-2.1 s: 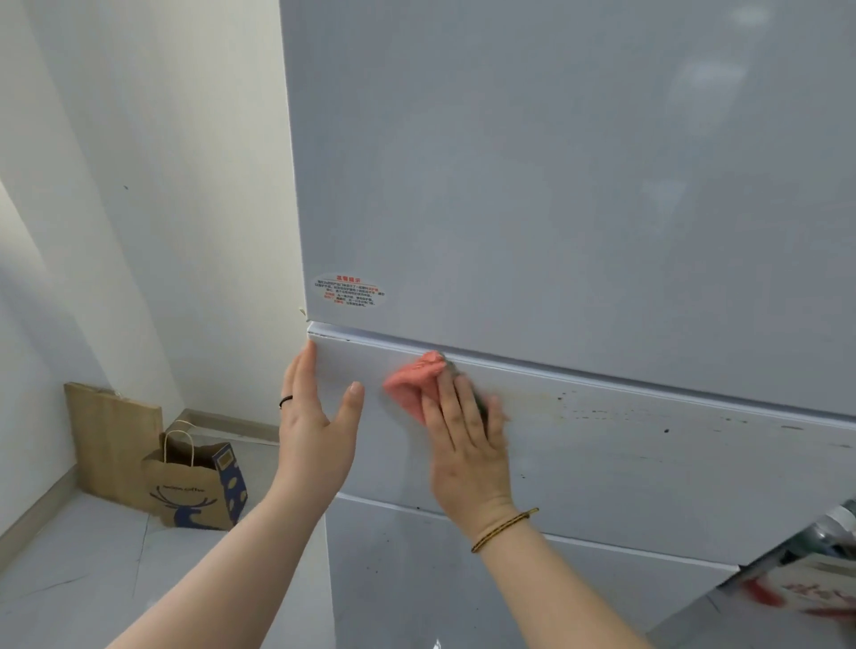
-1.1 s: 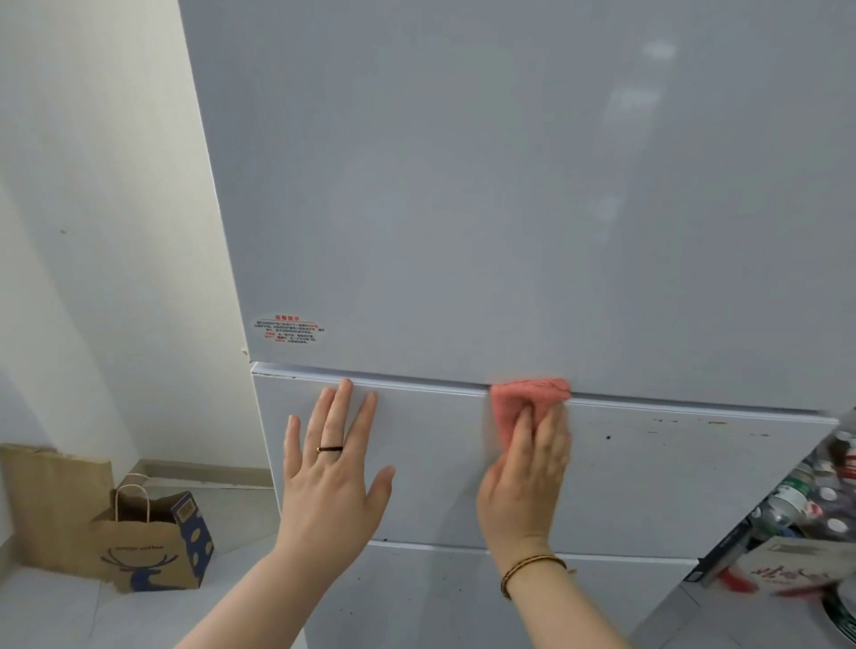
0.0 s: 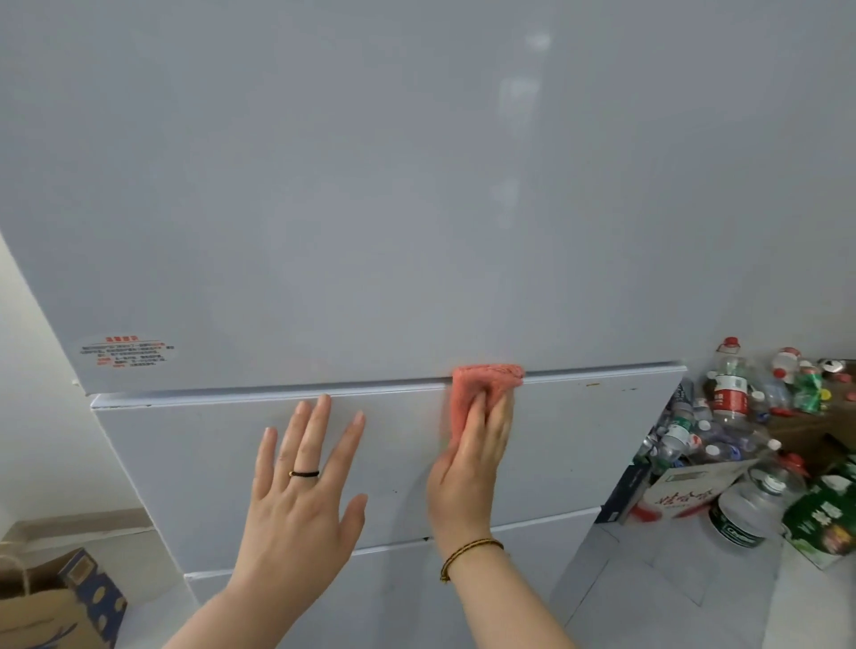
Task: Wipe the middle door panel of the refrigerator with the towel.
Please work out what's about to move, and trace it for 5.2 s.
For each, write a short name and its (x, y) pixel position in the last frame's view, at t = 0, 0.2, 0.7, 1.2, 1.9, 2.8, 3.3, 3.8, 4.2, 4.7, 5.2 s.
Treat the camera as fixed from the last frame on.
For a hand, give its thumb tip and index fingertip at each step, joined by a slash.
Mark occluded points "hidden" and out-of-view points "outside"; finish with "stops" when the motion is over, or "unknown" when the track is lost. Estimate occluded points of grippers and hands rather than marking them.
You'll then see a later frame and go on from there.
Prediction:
pink and green towel: (480, 391) (608, 383) (644, 388) (601, 446) (461, 427) (360, 516) (227, 433) (195, 503) (379, 394) (243, 476) (456, 516)
left hand: (362, 470)/(357, 395) (377, 483)/(391, 399) (372, 487)/(397, 405) (380, 465)/(395, 401) (389, 473)/(393, 408) (208, 508)/(128, 447) (161, 519)/(130, 442) (129, 514)/(127, 442) (140, 489)/(129, 437) (138, 508)/(129, 440) (250, 538)/(220, 472)
right hand: (462, 441)/(477, 378) (577, 414)/(620, 362) (610, 418)/(645, 391) (570, 443)/(585, 415) (448, 455)/(454, 412) (382, 544)/(336, 512) (259, 462)/(218, 429) (212, 522)/(176, 496) (384, 424)/(370, 390) (271, 498)/(226, 468) (483, 531)/(435, 515)

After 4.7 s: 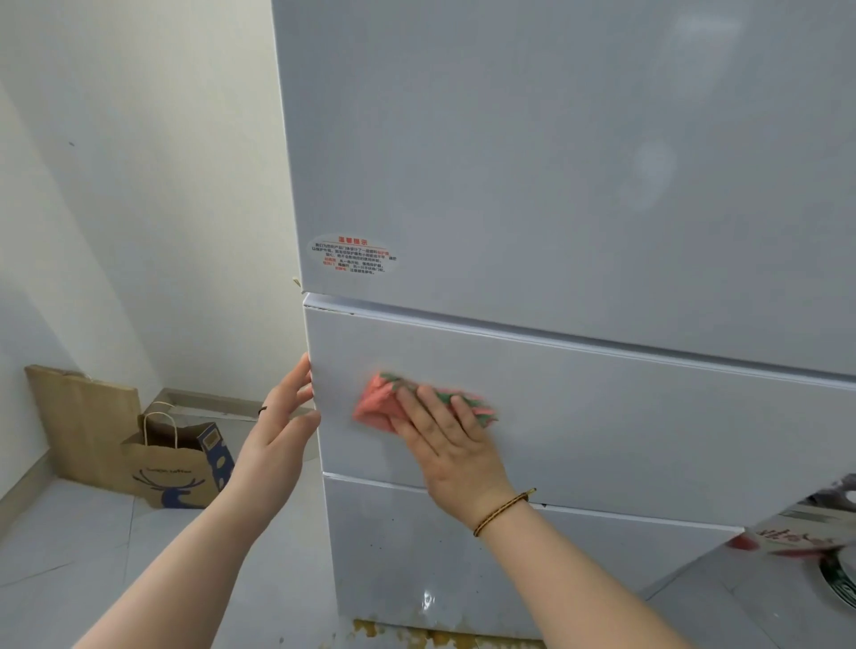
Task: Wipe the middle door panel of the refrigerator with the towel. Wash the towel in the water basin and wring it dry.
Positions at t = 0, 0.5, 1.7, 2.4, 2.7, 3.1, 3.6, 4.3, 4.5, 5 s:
pink and green towel: (408, 403) (595, 496) (806, 404) (386, 573) outside outside hidden hidden hidden hidden
left hand: (330, 410)/(323, 345) (410, 463)/(392, 394) (506, 480)/(476, 409) (379, 575)/(389, 513) outside outside unknown
right hand: (432, 431)/(392, 391) (618, 518)/(578, 490) (766, 449)/(797, 393) (415, 600)/(374, 570) outside outside unknown

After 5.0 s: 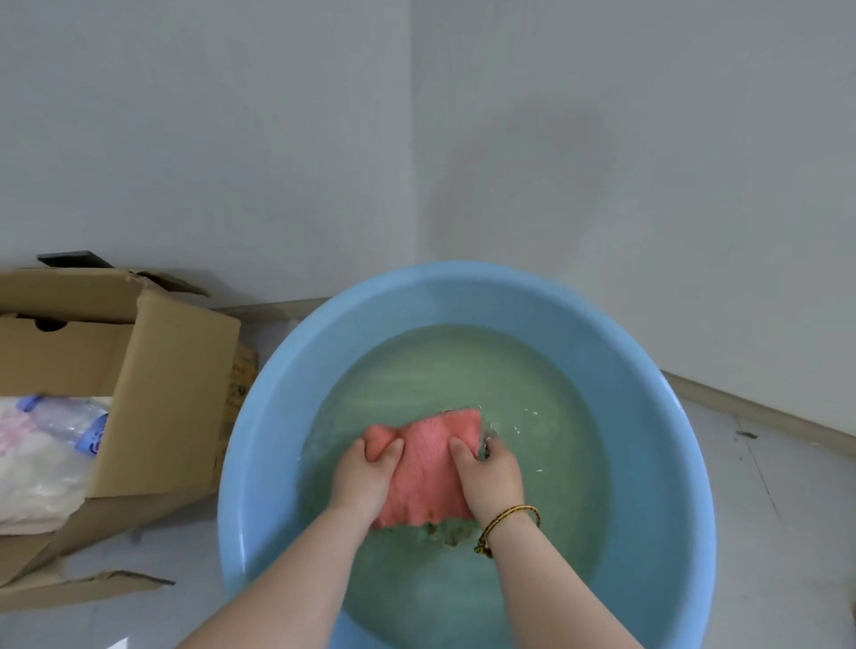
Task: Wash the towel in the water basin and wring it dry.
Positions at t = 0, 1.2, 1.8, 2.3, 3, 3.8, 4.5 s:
pink and green towel: (425, 467) (427, 467) (413, 527) (422, 518) (441, 524) (446, 525) (461, 506)
left hand: (395, 437)/(388, 441) (409, 415)/(436, 456) (376, 458)/(381, 477) (402, 441)/(425, 475) (399, 451)/(423, 478) (423, 490)/(426, 485) (452, 422)/(481, 467)
right hand: (455, 437)/(460, 443) (416, 433)/(406, 468) (462, 490)/(465, 500) (436, 493)/(442, 514) (473, 475)/(475, 492) (484, 495)/(480, 489) (416, 549)/(425, 478)

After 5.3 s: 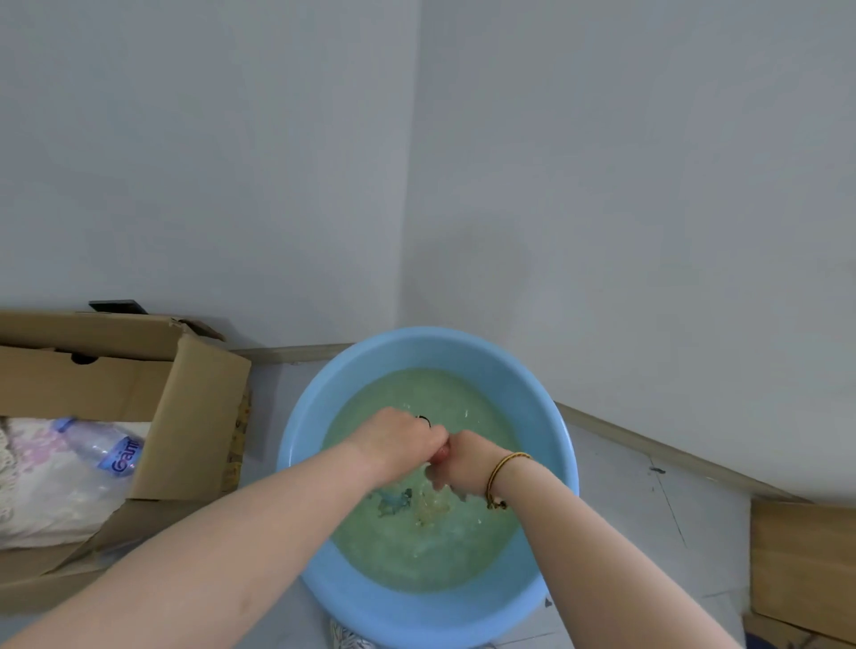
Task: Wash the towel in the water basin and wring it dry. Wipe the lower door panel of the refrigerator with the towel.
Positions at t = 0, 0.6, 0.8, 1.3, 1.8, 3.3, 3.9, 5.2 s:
pink and green towel: (440, 455) (449, 445) (431, 472) (444, 457) (450, 437) (484, 416) outside hidden
left hand: (433, 428)/(434, 425) (441, 477)/(456, 465) (467, 502)/(464, 500) (444, 425)/(436, 424) (456, 424)/(454, 477) (450, 425)/(451, 378) (803, 632)/(791, 635) unknown
right hand: (431, 466)/(436, 485) (480, 419)/(477, 423) (445, 428)/(447, 434) (419, 479)/(437, 480) (475, 429)/(475, 440) (469, 443)/(484, 457) (788, 633)/outside unknown

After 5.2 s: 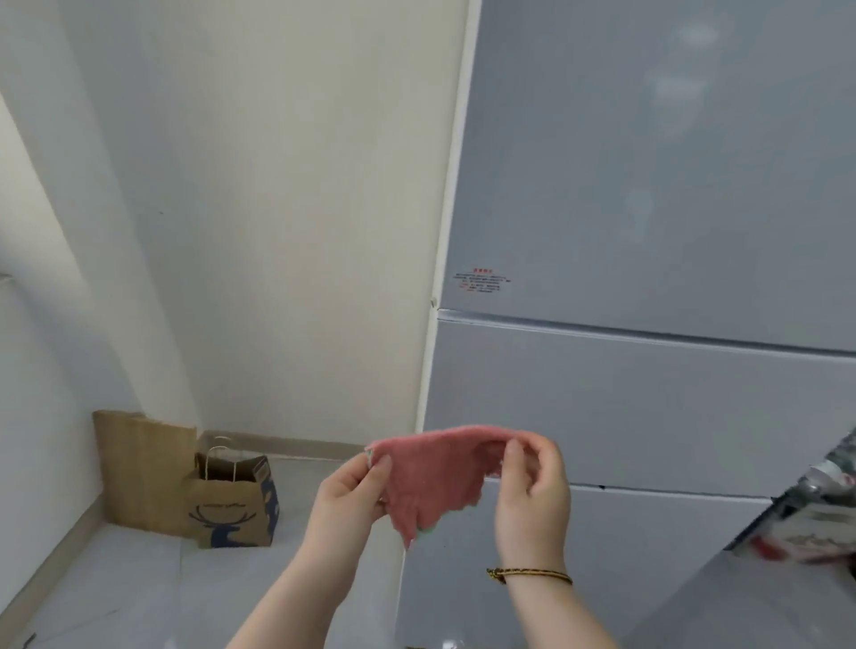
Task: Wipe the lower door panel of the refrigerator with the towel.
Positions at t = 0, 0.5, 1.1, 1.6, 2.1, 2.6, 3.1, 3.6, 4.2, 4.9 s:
pink and green towel: (439, 474) (561, 364) (444, 388) (463, 403) (586, 340) (544, 421) (606, 467) (662, 450) (765, 446) (813, 465)
left hand: (388, 453)/(412, 464) (431, 374)/(443, 355) (369, 372)/(396, 362) (444, 329)/(449, 318) (470, 363)/(443, 327) (524, 397)/(515, 361) (541, 413)/(520, 372) (569, 411)/(584, 376) (602, 431)/(641, 381) (601, 430)/(637, 379)
right hand: (504, 430)/(504, 437) (539, 372)/(547, 343) (440, 420)/(422, 398) (472, 423)/(432, 397) (555, 367)/(541, 338) (534, 430)/(506, 413) (591, 447)/(617, 456) (647, 426)/(665, 432) (752, 419)/(768, 432) (810, 448)/(834, 465)

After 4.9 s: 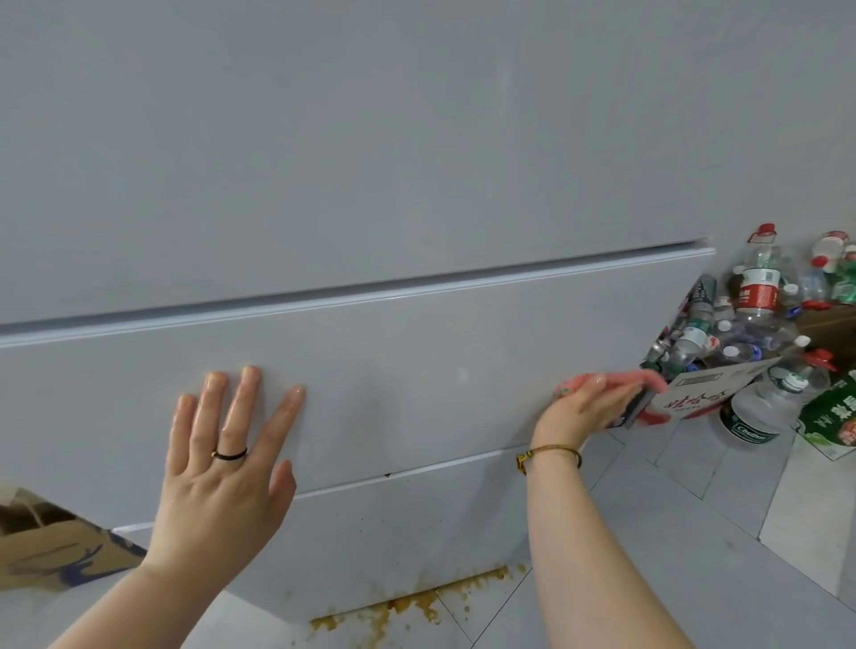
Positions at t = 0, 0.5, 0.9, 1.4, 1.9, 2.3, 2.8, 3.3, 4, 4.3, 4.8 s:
pink and green towel: (615, 391) (452, 463) (360, 424) (233, 390) (135, 458) (329, 476) (310, 566) (265, 532) (264, 526) (190, 545) (180, 616)
lower refrigerator door: (401, 543) (401, 543) (401, 543) (401, 543) (401, 543) (401, 543) (401, 543) (401, 543) (398, 565) (388, 572) (406, 582)
left hand: (286, 450)/(301, 369) (114, 529)/(96, 450) (53, 505)/(8, 423) (22, 519)/(9, 424) (16, 529)/(12, 425) (23, 530)/(11, 425) (119, 571)/(141, 503) (118, 535)/(142, 522) (114, 582)/(132, 559) (114, 600)/(121, 581) outside
right hand: (607, 375)/(642, 382) (439, 460)/(492, 434) (301, 417)/(387, 387) (191, 396)/(216, 345) (98, 466)/(134, 425) (303, 487)/(357, 455) (316, 569)/(320, 512) (279, 513)/(292, 477) (269, 509)/(266, 498) (195, 528)/(184, 521) (173, 609)/(197, 574)

